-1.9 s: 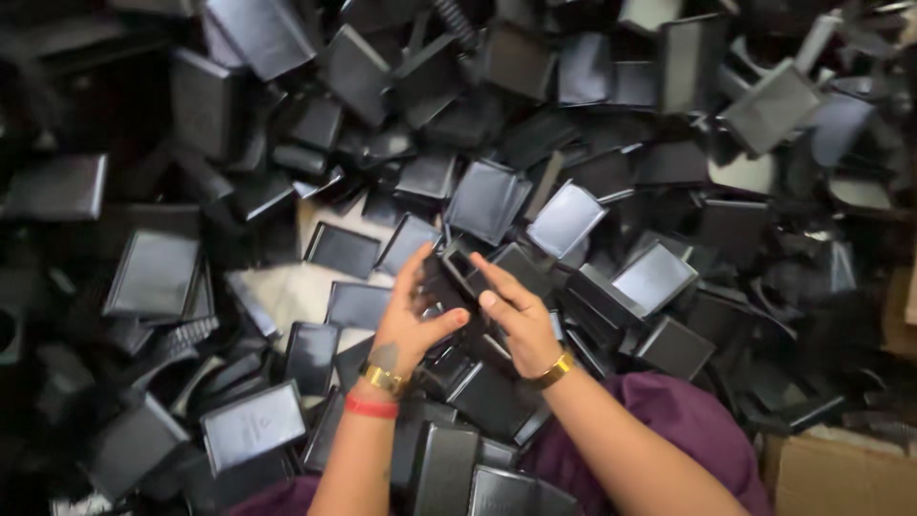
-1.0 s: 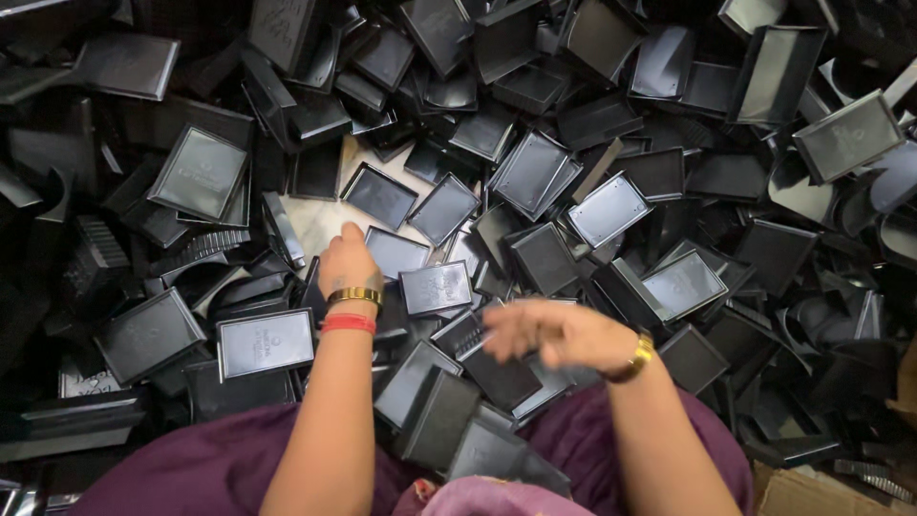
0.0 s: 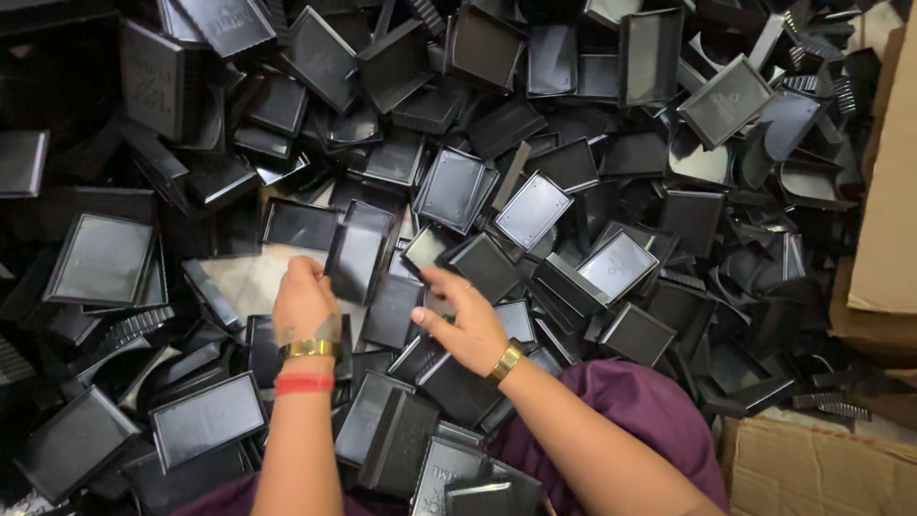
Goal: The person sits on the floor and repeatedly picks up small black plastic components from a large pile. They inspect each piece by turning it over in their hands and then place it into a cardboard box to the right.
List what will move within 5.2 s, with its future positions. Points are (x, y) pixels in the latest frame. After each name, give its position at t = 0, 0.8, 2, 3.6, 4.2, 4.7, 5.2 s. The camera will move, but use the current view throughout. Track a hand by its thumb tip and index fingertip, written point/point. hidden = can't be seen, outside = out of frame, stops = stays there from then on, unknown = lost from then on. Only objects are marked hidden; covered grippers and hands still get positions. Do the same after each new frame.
black plastic tray: (358, 251) (454, 257) (419, 287) hidden hidden hidden hidden
black plastic tray: (299, 225) (366, 239) (402, 298) hidden hidden hidden hidden
left hand: (330, 273)/(322, 266) (347, 253)/(348, 251) (420, 310)/(394, 259) (146, 285)/(141, 263) (369, 316)/(378, 290) (400, 280)/(407, 261) (477, 287)/(480, 260)
right hand: (417, 314)/(428, 268) (475, 251)/(453, 245) (444, 315)/(433, 282) unknown

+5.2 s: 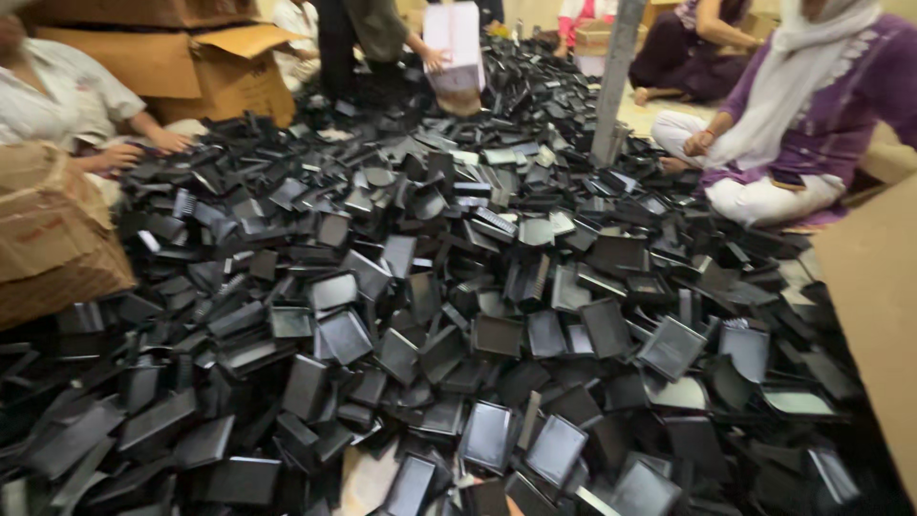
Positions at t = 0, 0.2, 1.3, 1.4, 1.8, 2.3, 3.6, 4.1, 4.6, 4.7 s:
black ribbed plastic tray: hidden hidden (393, 514) (393, 514) (393, 514) outside outside outside outside outside
left hand: outside/(530, 502) outside/(540, 509) outside outside/(366, 514) outside outside outside outside/(430, 509) outside/(437, 514) outside/(444, 515)
right hand: (458, 513)/(452, 472) outside/(460, 479) (522, 505)/(497, 509) (522, 503)/(496, 507) (527, 497)/(501, 507) (510, 515)/outside outside outside outside outside/(486, 514)

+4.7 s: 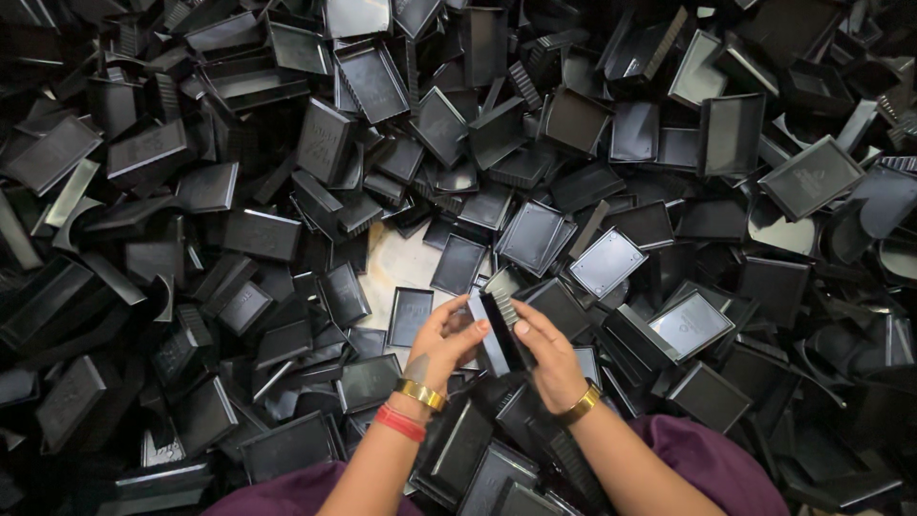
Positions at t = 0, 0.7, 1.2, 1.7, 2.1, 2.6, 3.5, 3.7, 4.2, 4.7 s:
black ribbed plastic tray: (506, 321) (492, 339) hidden hidden hidden hidden hidden hidden hidden hidden
black ribbed plastic tray: (410, 317) (410, 317) (414, 311) (511, 323) (501, 340) (485, 333) (503, 296) (499, 304) (504, 349) (461, 405)
left hand: (480, 327)/(466, 296) (485, 319)/(460, 315) (431, 333)/(399, 297) (495, 339)/(487, 311) (350, 327)/(351, 328) (425, 327)/(439, 293) (485, 311)/(477, 292) (488, 310)/(486, 300) (502, 317)/(491, 326) (428, 347)/(417, 313)
right hand: (523, 325)/(509, 303) (496, 363)/(487, 328) (525, 318)/(510, 316) (524, 328)/(513, 288) (523, 333)/(508, 306) (480, 359)/(497, 302) (514, 309)/(505, 284) (520, 318)/(504, 294) (559, 310)/(517, 313) (498, 340)/(488, 336)

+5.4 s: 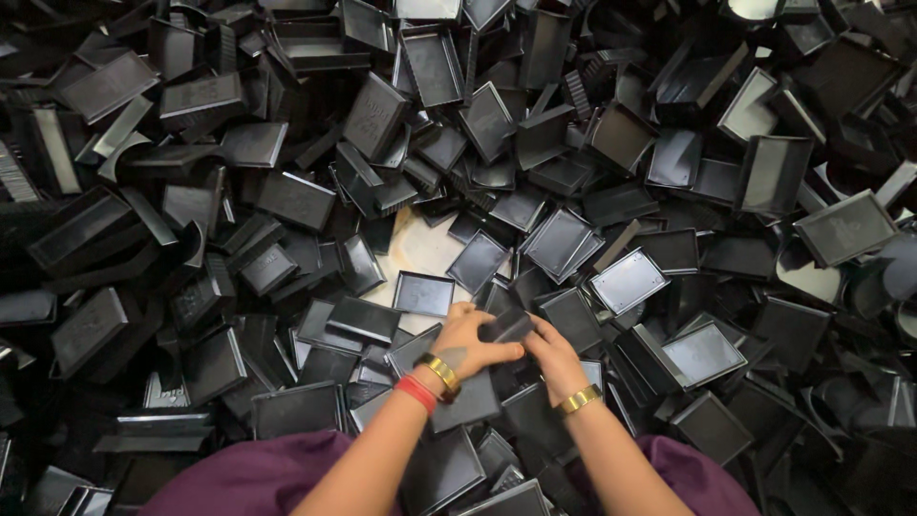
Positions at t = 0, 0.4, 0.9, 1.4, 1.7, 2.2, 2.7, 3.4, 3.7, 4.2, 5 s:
black plastic case half: (506, 330) (556, 376) (518, 308) (498, 326) (496, 325) (520, 313) (473, 322) (490, 338) (526, 327) hidden hidden
left hand: (514, 350)/(489, 321) (498, 389)/(518, 365) (497, 302)/(493, 280) (336, 246)/(269, 221) (323, 234)/(267, 208) (434, 277)/(385, 245) (484, 356)/(447, 288) (503, 357)/(479, 299) (470, 325)/(457, 302) (485, 346)/(492, 344) (448, 341)/(430, 292)
right hand: (527, 332)/(520, 316) (565, 307)/(531, 308) (528, 338)/(526, 299) (494, 357)/(506, 304) (494, 355)/(503, 305) (526, 319)/(512, 295) (502, 344)/(500, 309) (509, 363)/(503, 324) (537, 344)/(531, 321) (535, 349)/(533, 302) (546, 327)/(523, 312)

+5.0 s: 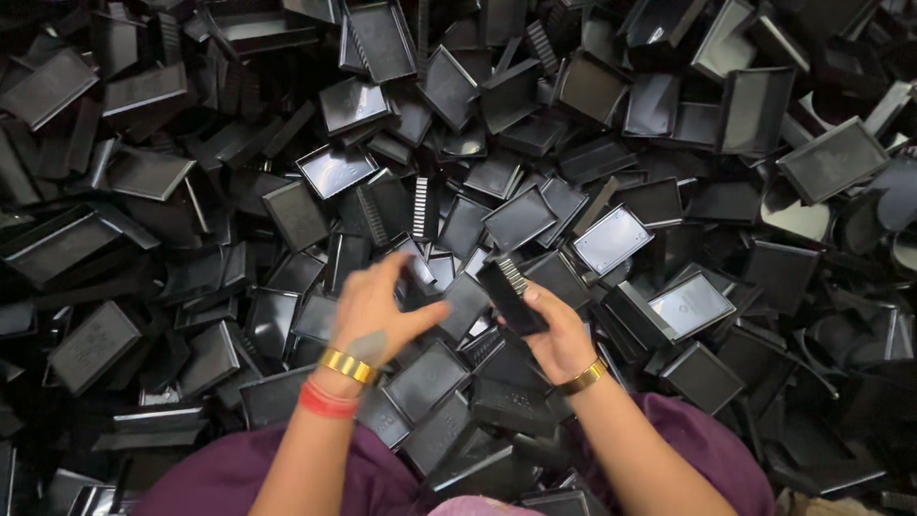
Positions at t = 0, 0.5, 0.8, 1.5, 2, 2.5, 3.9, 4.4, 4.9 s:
black ribbed plastic tray: (510, 294) (482, 314) (511, 360) hidden hidden hidden hidden hidden hidden
black ribbed plastic tray: hidden hidden hidden (505, 311) (529, 291) (518, 294) (518, 279) (481, 290) (503, 344)
black plastic case half: hidden hidden hidden hidden hidden hidden (516, 338) (458, 296) (493, 348)
left hand: (434, 315)/(413, 269) (462, 299)/(445, 289) (501, 327)/(492, 328) (463, 304)/(464, 312) (416, 318)/(396, 299) (374, 303)/(375, 299) (539, 356)/(483, 297) (489, 309)/(439, 272) (482, 296)/(469, 297)
right hand: (532, 292)/(509, 280) (484, 352)/(488, 297) (571, 302)/(517, 308) (489, 336)/(496, 288) (544, 282)/(514, 287) (539, 285)/(509, 288) (516, 306)/(538, 263) (509, 318)/(501, 290) (513, 346)/(501, 314)

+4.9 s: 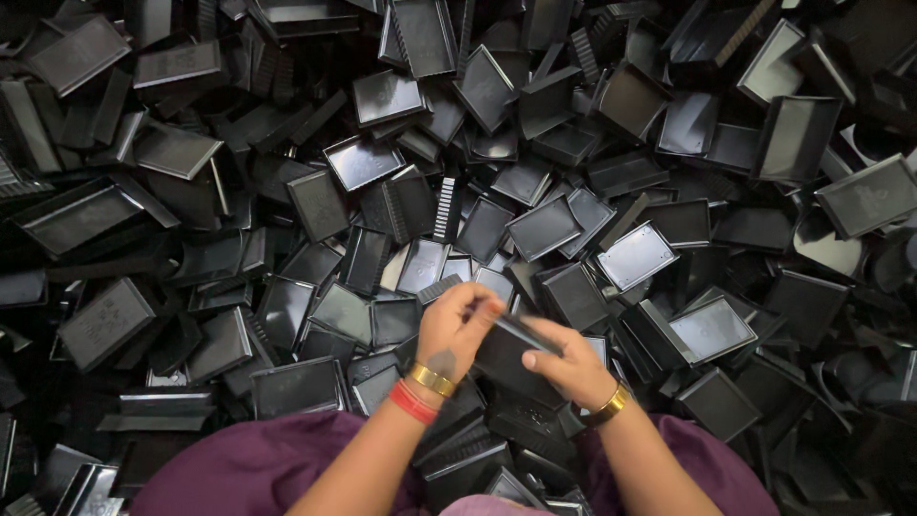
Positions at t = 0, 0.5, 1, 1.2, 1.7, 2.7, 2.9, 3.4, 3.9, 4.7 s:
black plastic tray: hidden hidden (431, 277) (509, 318) (551, 302) (559, 292) (559, 295) (519, 304) (509, 299) (515, 338)
black plastic case half: hidden hidden hidden hidden hidden (448, 307) (453, 303) (496, 304) (496, 309) (508, 346)
left hand: (500, 303)/(485, 302) (438, 297)/(447, 286) (424, 291)/(414, 293) (477, 297)/(472, 290) (414, 262)/(397, 255) (446, 285)/(422, 267) (471, 315)/(435, 296) (500, 317)/(482, 257) (500, 297)/(475, 285) (503, 306)/(494, 284)
right hand: (526, 356)/(514, 322) (564, 301)/(524, 302) (499, 358)/(502, 303) (541, 320)/(541, 283) (552, 337)/(542, 301) (534, 313)/(570, 284) (543, 315)/(569, 281) (537, 331)/(527, 290) (520, 326)/(529, 287) (494, 359)/(530, 280)

